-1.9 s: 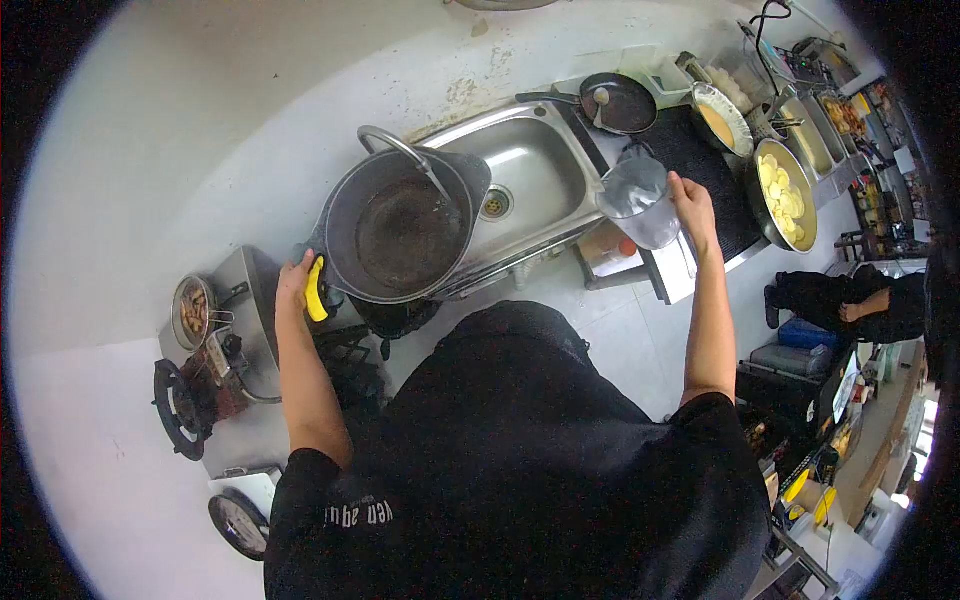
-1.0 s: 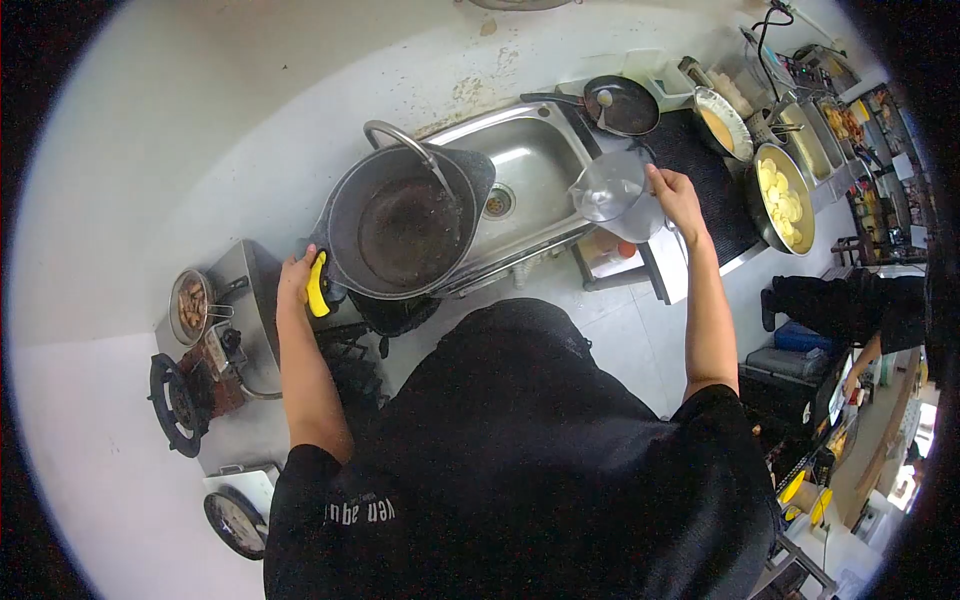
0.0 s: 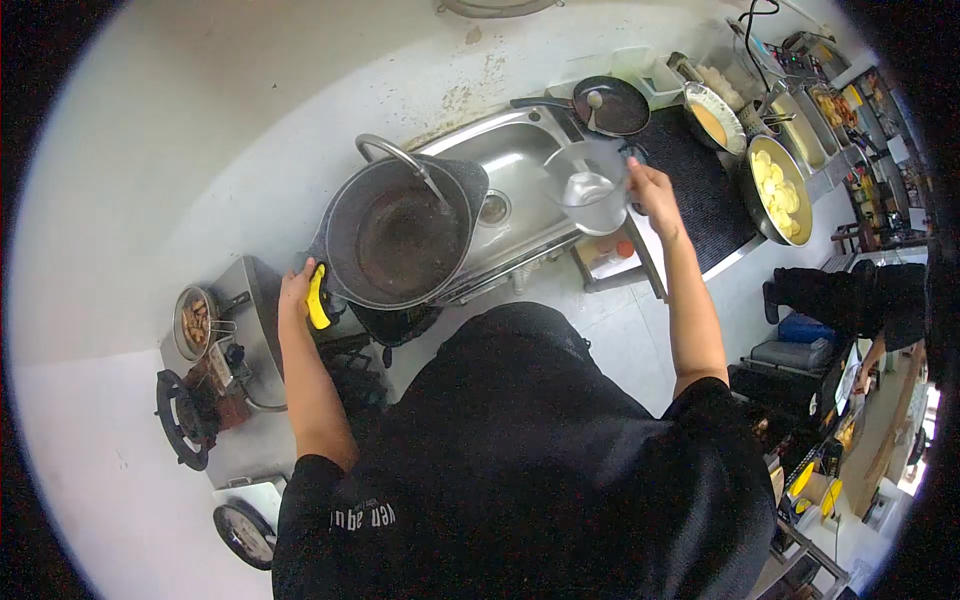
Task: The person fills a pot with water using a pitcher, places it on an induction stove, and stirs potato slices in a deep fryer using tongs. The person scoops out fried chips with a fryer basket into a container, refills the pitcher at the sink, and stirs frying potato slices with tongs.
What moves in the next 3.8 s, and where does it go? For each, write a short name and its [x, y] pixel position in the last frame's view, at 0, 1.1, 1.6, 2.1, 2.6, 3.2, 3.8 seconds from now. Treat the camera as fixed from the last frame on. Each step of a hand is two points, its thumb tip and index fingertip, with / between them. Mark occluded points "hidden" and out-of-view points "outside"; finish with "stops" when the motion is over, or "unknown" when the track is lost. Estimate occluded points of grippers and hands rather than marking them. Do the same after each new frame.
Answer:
clear plastic pitcher: [586, 186] [699, 182] [714, 182] [712, 174] stops
gray and yellow oven mitt: [634, 156] [634, 156] [634, 156] [634, 156] [630, 159] [630, 169] [537, 173]
right hand: [632, 162]/[628, 186] [739, 191]/[729, 199] [740, 204]/[730, 207] [684, 177]/[699, 171] [616, 194]/[630, 169] [630, 191]/[623, 169] [545, 173]/[542, 154]

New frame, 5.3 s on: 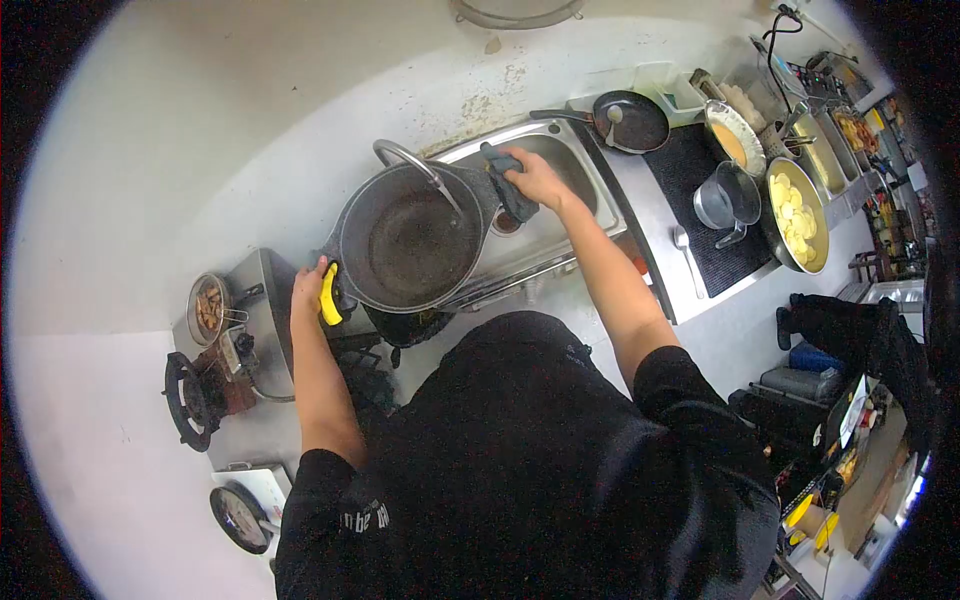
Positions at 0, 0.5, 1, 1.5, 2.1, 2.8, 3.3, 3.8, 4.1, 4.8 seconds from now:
gray and yellow oven mitt: [507, 181] [506, 180] [504, 179] [504, 178] [505, 175] [497, 168] [493, 175] [490, 170] [503, 157] [494, 155]
right hand: [509, 175]/[500, 153] [507, 173]/[496, 153] [506, 174]/[492, 153] [504, 172]/[492, 153] [503, 166]/[492, 150] [495, 156]/[485, 146] [487, 162]/[475, 157] [488, 159]/[474, 152] [505, 149]/[490, 141] [498, 147]/[488, 141]

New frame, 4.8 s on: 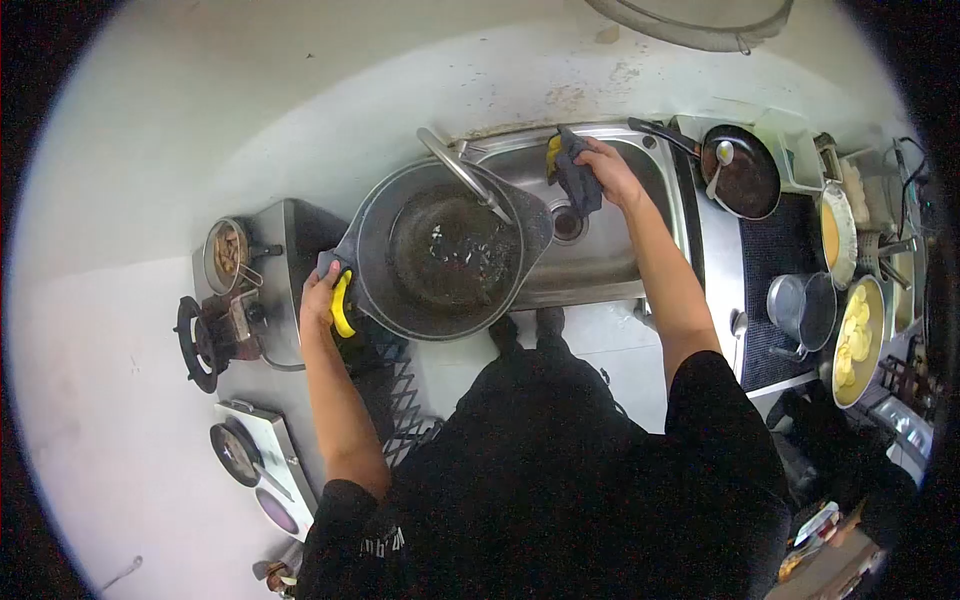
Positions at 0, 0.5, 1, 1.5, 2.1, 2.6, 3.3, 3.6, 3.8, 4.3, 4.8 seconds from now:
gray and yellow oven mitt: [571, 169] [530, 161] [501, 153] stops
right hand: [579, 160]/[568, 146] [525, 146]/[519, 139] [500, 144]/[495, 141] [495, 150]/[495, 142] [487, 148]/[484, 146] [492, 146]/[487, 141] [487, 147]/[487, 138] [486, 146]/[482, 144] [484, 146]/[483, 147] stops

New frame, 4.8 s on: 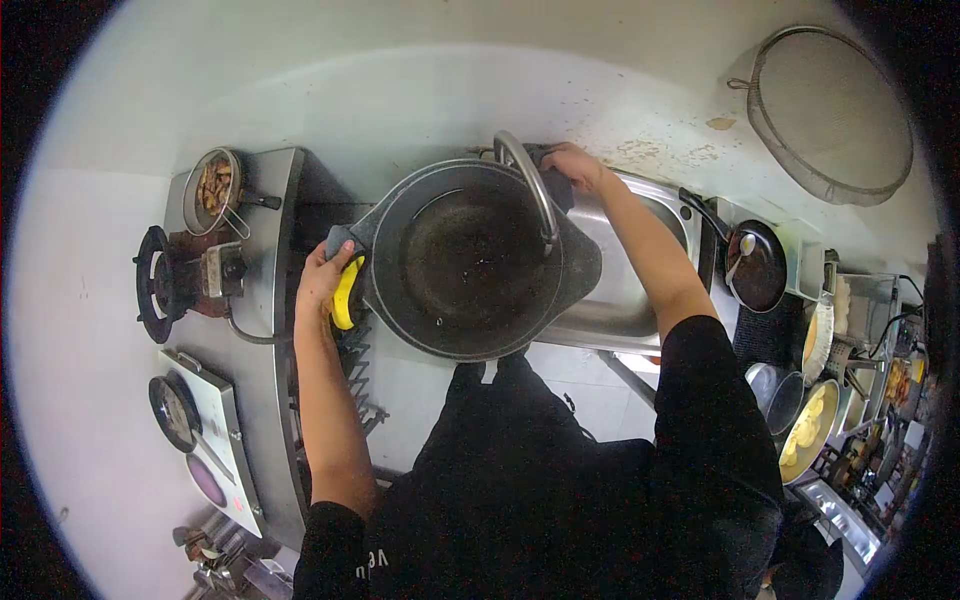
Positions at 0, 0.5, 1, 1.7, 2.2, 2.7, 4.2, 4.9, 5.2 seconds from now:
gray and yellow oven mitt: [549, 172] [549, 172] [550, 172] [552, 174] [552, 174] [557, 178] [566, 197] stops

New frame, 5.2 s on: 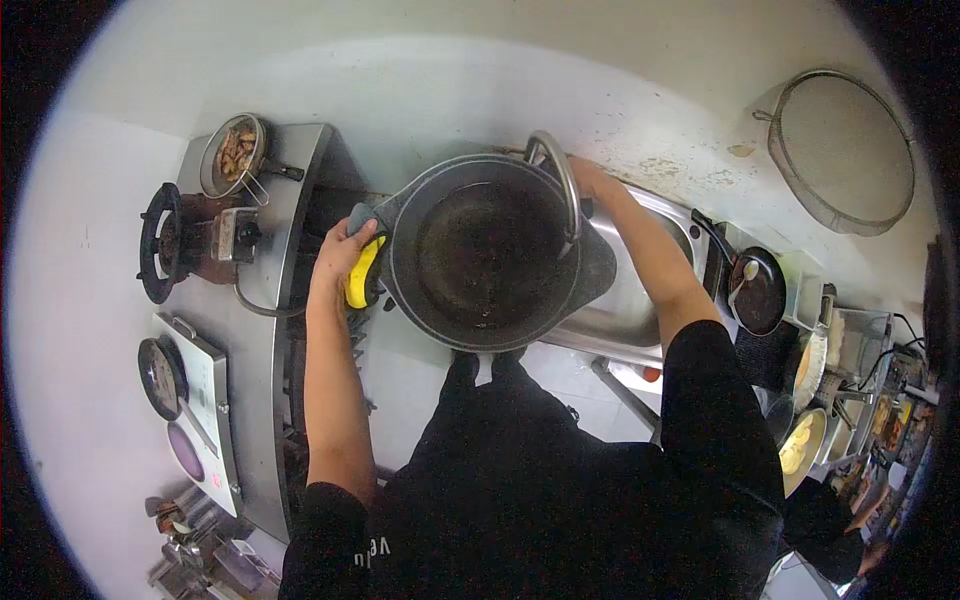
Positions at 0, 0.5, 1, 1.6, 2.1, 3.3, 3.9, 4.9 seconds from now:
gray and yellow oven mitt: [585, 206] [583, 204] [581, 205] [581, 204] [581, 203] [580, 203] [582, 203] [603, 185]
right hand: [561, 183]/[557, 178] [560, 181]/[562, 178] [559, 182]/[559, 174] [562, 181]/[558, 174] [564, 186]/[559, 179] [562, 180]/[561, 176] [563, 181]/[559, 173] [605, 175]/[601, 157]

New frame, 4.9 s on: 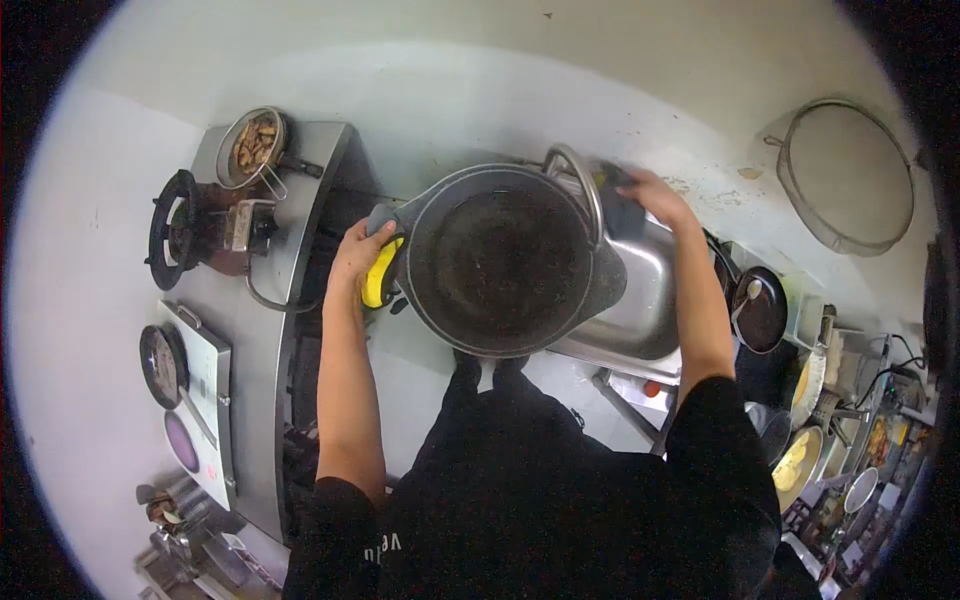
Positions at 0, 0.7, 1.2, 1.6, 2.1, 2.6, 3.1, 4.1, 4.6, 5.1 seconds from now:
large gray pot: [501, 261] [479, 290] [346, 379] [184, 463] [163, 475] [169, 456] [170, 452] [170, 452] [170, 452] hidden
gray and yellow oven mitt: [381, 262] [364, 311] [263, 435] [172, 507] [166, 516] [175, 495] [153, 503] [250, 397] [189, 525] hidden
gray and yellow oven mitt: [618, 201] [602, 301] [459, 358] [154, 447] [146, 441] [152, 426] [150, 454] [313, 427] [222, 355] hidden
left hand: [395, 221]/[392, 219] [365, 273]/[362, 273] [233, 412]/[240, 405] [145, 498]/[153, 488] [148, 508]/[152, 504] [160, 487]/[164, 485] [140, 503]/[143, 495] [259, 393]/[240, 378] [134, 518]/[163, 521] unknown
right hand: [620, 191]/[617, 173] [594, 282]/[591, 273] [418, 340]/[446, 295] [132, 441]/[137, 416] [133, 441]/[135, 433] [140, 427]/[143, 421] [138, 448]/[135, 430] [305, 432]/[316, 401] [231, 380]/[240, 344] [585, 498]/[581, 486]

